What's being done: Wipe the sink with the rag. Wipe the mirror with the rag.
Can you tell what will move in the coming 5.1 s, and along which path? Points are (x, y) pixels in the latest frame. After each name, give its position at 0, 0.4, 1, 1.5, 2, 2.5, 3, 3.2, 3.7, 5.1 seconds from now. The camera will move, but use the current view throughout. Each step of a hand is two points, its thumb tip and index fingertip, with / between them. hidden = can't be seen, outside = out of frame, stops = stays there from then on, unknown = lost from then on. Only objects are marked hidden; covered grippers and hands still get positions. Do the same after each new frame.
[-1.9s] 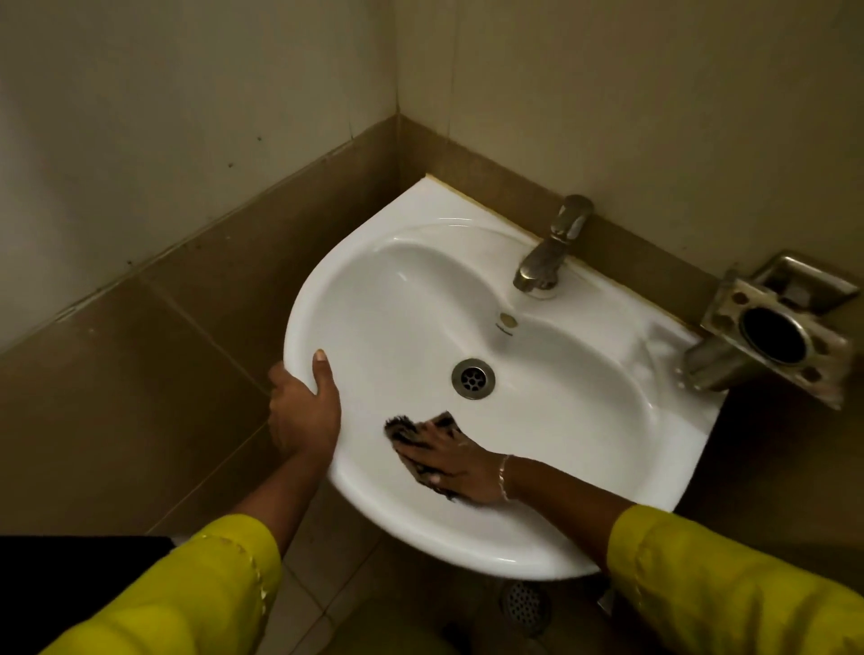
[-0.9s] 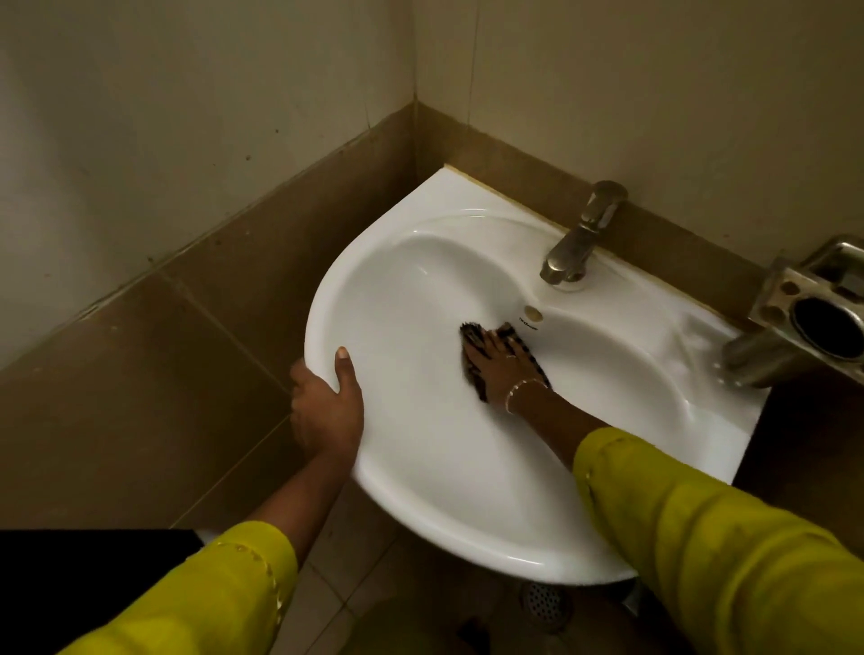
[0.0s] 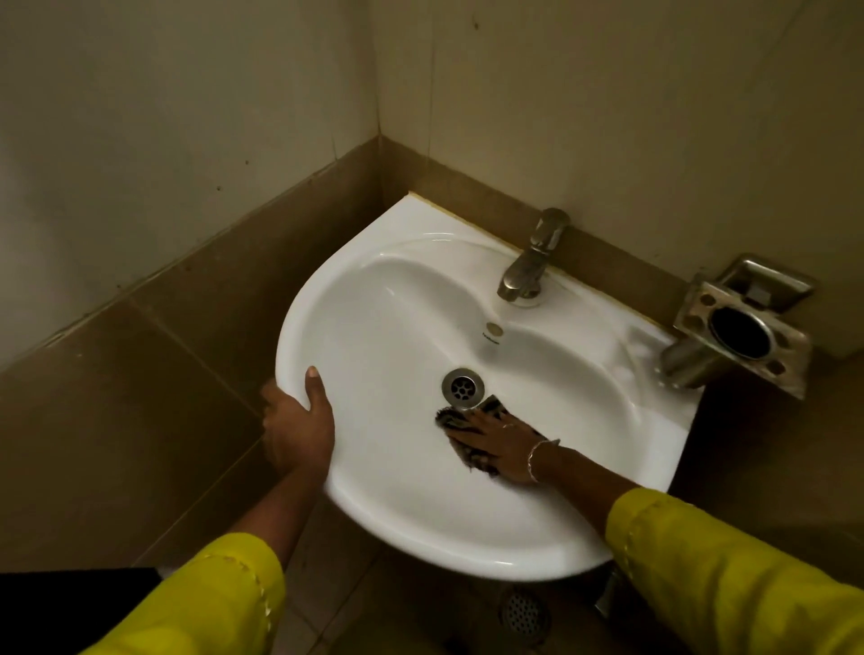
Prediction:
black and tan checkered rag: (479, 432) (523, 402) (438, 421) (436, 408) (474, 363) (638, 145) hidden hidden hidden hidden
left hand: (309, 369)/(276, 384) (308, 369)/(275, 381) (308, 369)/(275, 384) (305, 367)/(274, 385) (404, 332)/(435, 369) outside unknown
right hand: (481, 455)/(455, 430) (491, 412)/(484, 375) (427, 424)/(425, 409) (431, 380)/(424, 377) (506, 340)/(473, 336) outside/(631, 123) unknown

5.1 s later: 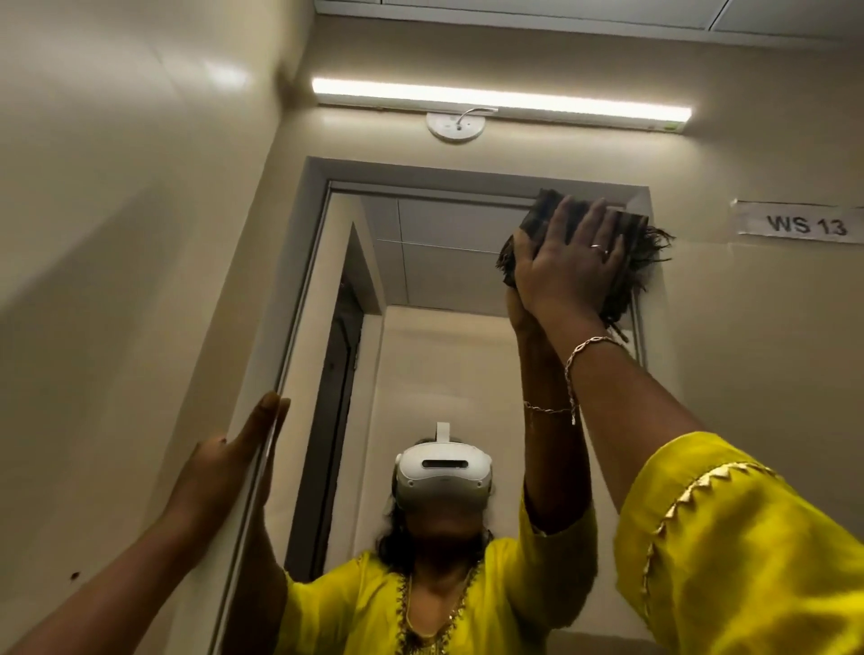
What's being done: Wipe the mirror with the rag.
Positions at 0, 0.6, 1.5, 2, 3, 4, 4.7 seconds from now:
black and tan checkered rag: (581, 250) (375, 234) (600, 268) (560, 302) (362, 286) (611, 320) (383, 311)
left hand: (280, 409)/(275, 471) (268, 427)/(256, 472) (275, 423)/(261, 469) (260, 456)/(246, 512) (263, 452)/(242, 508) (253, 434)/(258, 512) (257, 456)/(256, 508)
right hand: (523, 230)/(572, 193) (317, 224)/(352, 177) (548, 269)/(570, 216) (498, 279)/(550, 245) (307, 300)/(319, 241) (552, 308)/(591, 263) (319, 310)/(360, 254)

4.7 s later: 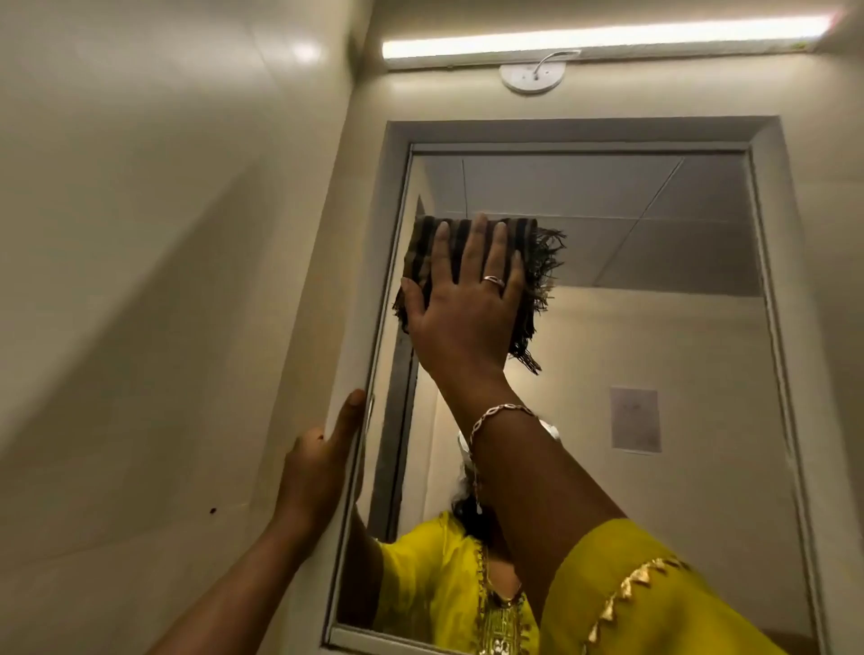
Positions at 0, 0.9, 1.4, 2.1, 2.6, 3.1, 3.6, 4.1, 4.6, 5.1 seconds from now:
black and tan checkered rag: (473, 273) (612, 321) (740, 329) (508, 340) (424, 343) (597, 389) (746, 402) (578, 422) (420, 388) (499, 447)
left hand: (367, 410)/(358, 462) (370, 409)/(358, 461) (359, 395)/(361, 459) (359, 398)/(361, 455) (332, 397)/(364, 451) (335, 391)/(359, 454) (342, 396)/(360, 464) (327, 389)/(347, 426) (313, 389)/(362, 418) (318, 386)/(360, 430)
right hand: (409, 273)/(447, 215) (554, 338)/(572, 277) (671, 326)/(707, 267) (444, 340)/(490, 287) (364, 366)/(385, 296) (538, 410)/(557, 338) (671, 397)/(718, 337) (507, 413)/(560, 362) (365, 413)/(394, 343) (449, 480)/(457, 404)

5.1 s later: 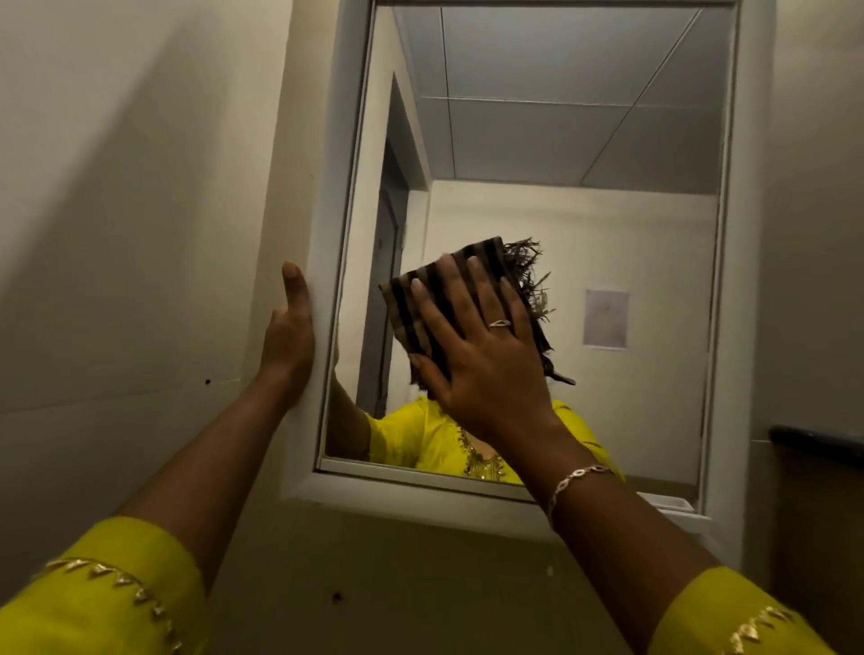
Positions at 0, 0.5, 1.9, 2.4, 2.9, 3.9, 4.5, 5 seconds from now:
black and tan checkered rag: (463, 313) (628, 326) (383, 329) (565, 371) (664, 399) (380, 378) (367, 417) (439, 436)
left hand: (291, 260)/(337, 308) (298, 262)/(341, 312) (275, 258)/(341, 291) (284, 261)/(303, 299) (289, 263)/(311, 293) (261, 269)/(300, 287) (303, 270)/(318, 277) (302, 272)/(339, 298)
right hand: (418, 342)/(425, 276) (575, 342)/(595, 277) (341, 372)/(342, 300) (517, 400)/(524, 330) (591, 388)/(647, 336) (337, 420)/(347, 343) (360, 473)/(323, 424) (442, 487)/(395, 446)

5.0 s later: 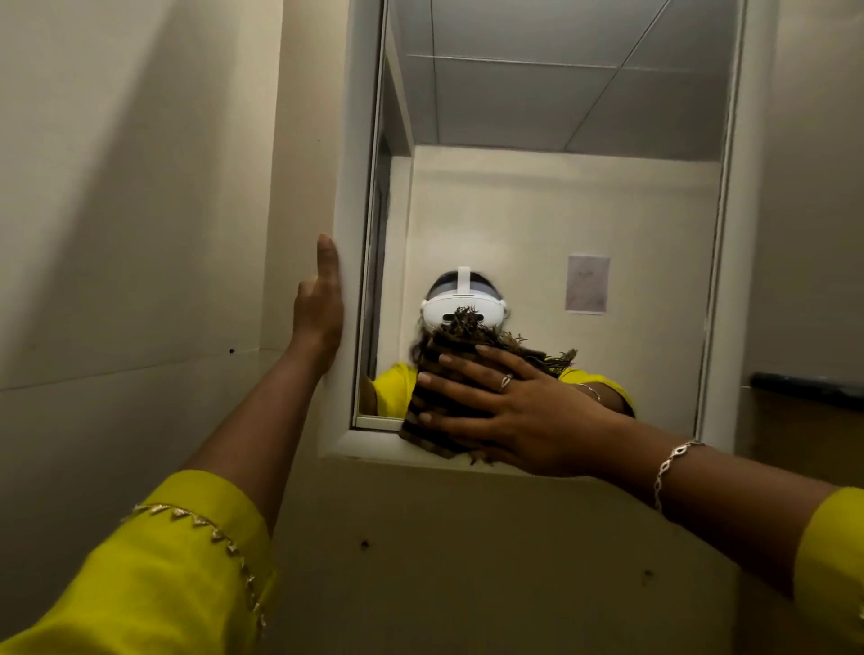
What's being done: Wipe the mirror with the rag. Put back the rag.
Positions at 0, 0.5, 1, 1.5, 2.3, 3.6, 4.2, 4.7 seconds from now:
black and tan checkered rag: (466, 392) (572, 399) (635, 391) (700, 402) (740, 392) outside outside outside
left hand: (329, 240)/(364, 265) (326, 238)/(361, 274) (609, 510)/(582, 420) (657, 518)/(630, 429) (695, 523)/(679, 435) outside outside outside
right hand: (472, 436)/(426, 402) (574, 453)/(523, 410) (631, 438)/(593, 427) (679, 446)/(642, 427) (740, 441)/(701, 429) outside outside outside

